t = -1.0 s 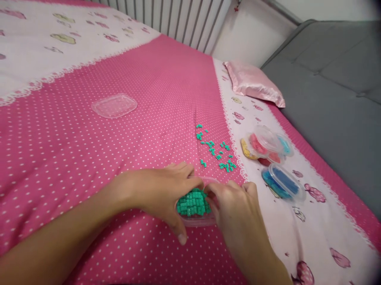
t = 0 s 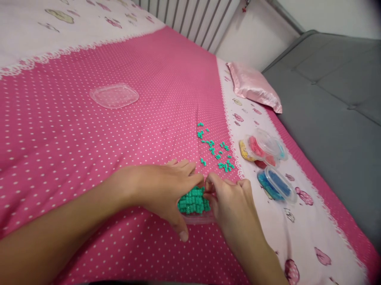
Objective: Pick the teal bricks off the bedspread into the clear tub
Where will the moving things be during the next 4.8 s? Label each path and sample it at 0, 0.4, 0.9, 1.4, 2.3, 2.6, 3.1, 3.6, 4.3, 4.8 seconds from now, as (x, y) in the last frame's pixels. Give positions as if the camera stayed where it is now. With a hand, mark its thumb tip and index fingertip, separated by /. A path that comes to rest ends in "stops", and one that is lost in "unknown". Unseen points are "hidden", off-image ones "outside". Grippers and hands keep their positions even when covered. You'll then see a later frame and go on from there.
clear plastic tub of teal bricks: (195, 203) (195, 202) (199, 198) (200, 194) (200, 196) stops
small teal brick: (205, 164) (205, 164) (205, 164) (206, 165) (209, 191) hidden hidden hidden hidden hidden
left hand: (184, 242)/(197, 192) (183, 242)/(196, 195) (184, 234)/(194, 191) (181, 227)/(194, 188) (191, 235)/(194, 190) (192, 237)/(194, 190) (194, 236)/(192, 191) (192, 236)/(195, 191) (196, 231)/(195, 191) (194, 231)/(193, 190)
right hand: (212, 193)/(207, 195) (210, 197)/(205, 195) (236, 170)/(237, 171) (205, 165)/(202, 161) (214, 192)/(206, 195) (214, 195)/(205, 201) (213, 190)/(212, 196) (216, 189)/(214, 196) (218, 187)/(212, 194) (218, 188)/(212, 191)

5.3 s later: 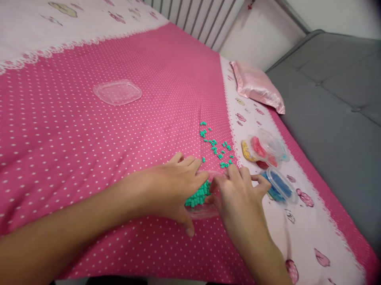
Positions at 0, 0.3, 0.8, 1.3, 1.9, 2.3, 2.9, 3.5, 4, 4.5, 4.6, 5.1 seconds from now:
clear plastic tub of teal bricks: (202, 196) (202, 195) (202, 193) (203, 193) (203, 193) (202, 196) (201, 197) (202, 195) (198, 189) stops
small teal brick: (204, 160) (204, 160) (204, 160) (202, 161) (215, 195) hidden hidden hidden hidden hidden hidden hidden
left hand: (193, 234)/(196, 190) (195, 232)/(197, 189) (177, 231)/(198, 182) (167, 209)/(192, 171) (173, 212)/(190, 177) (175, 214)/(186, 183) (174, 214)/(184, 185) (171, 217)/(187, 181) (185, 137)/(180, 137) (168, 138)/(164, 132) (168, 141)/(164, 134) (170, 140)/(167, 131)
right hand: (218, 190)/(215, 190) (217, 187)/(216, 191) (234, 169)/(228, 164) (202, 162)/(200, 160) (223, 188)/(220, 187) (213, 197)/(209, 205) (209, 194)/(207, 204) (219, 195)/(224, 198) (223, 167)/(225, 155) (211, 163)/(215, 154) stops

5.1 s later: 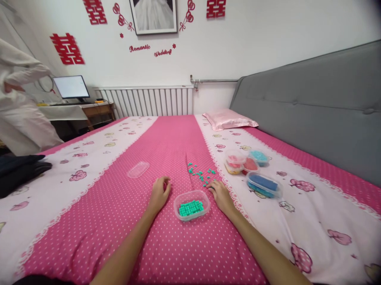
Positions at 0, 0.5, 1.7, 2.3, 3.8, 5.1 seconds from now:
left hand: (173, 184)/(170, 180) (173, 183)/(171, 180) (202, 198)/(199, 199) (203, 196)/(197, 197) (200, 196)/(196, 200) (196, 176)/(194, 174)

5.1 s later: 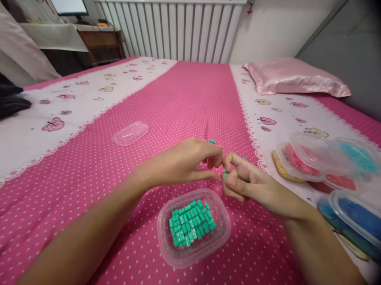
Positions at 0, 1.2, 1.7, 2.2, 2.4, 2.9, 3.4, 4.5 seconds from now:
small teal brick: (225, 172) (217, 182) (216, 193) hidden hidden hidden hidden hidden
left hand: (219, 178)/(217, 170) (223, 184)/(218, 180) (219, 192)/(211, 197) (207, 197)/(198, 205) (209, 194)/(199, 205) (208, 191)/(199, 201) (209, 189)/(200, 201) (204, 208)/(202, 214)
right hand: (222, 176)/(227, 176) (217, 186)/(219, 187) (223, 187)/(222, 189) (231, 180)/(225, 181) (233, 177)/(226, 178) (232, 178)/(226, 178) (232, 179)/(225, 179) (232, 182)/(227, 183)

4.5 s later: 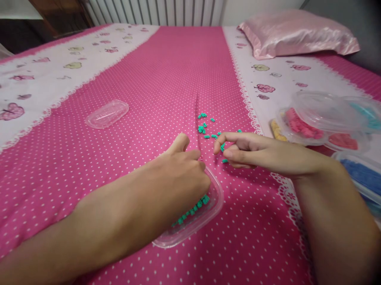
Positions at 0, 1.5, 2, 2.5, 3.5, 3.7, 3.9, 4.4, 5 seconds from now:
small teal brick: hidden hidden hidden hidden hidden hidden (213, 164) (207, 183) hidden
right hand: (222, 154)/(217, 157) (223, 155)/(214, 158) (222, 157)/(217, 159) (226, 139)/(225, 144) (208, 160)/(228, 166) (208, 167)/(218, 164) (210, 169)/(222, 165) (209, 172)/(204, 166) (221, 151)/(209, 156)

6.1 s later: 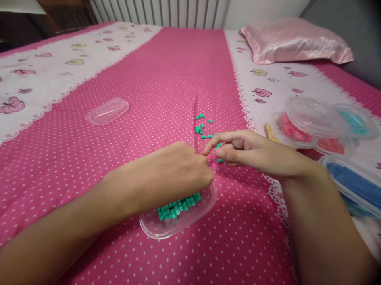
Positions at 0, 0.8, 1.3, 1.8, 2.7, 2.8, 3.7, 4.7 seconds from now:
right hand: (211, 155)/(205, 159) (210, 155)/(205, 162) (211, 152)/(205, 159) (217, 135)/(210, 133) (203, 160)/(209, 163) (203, 160)/(211, 162) (208, 157)/(198, 160) (214, 141)/(201, 153)

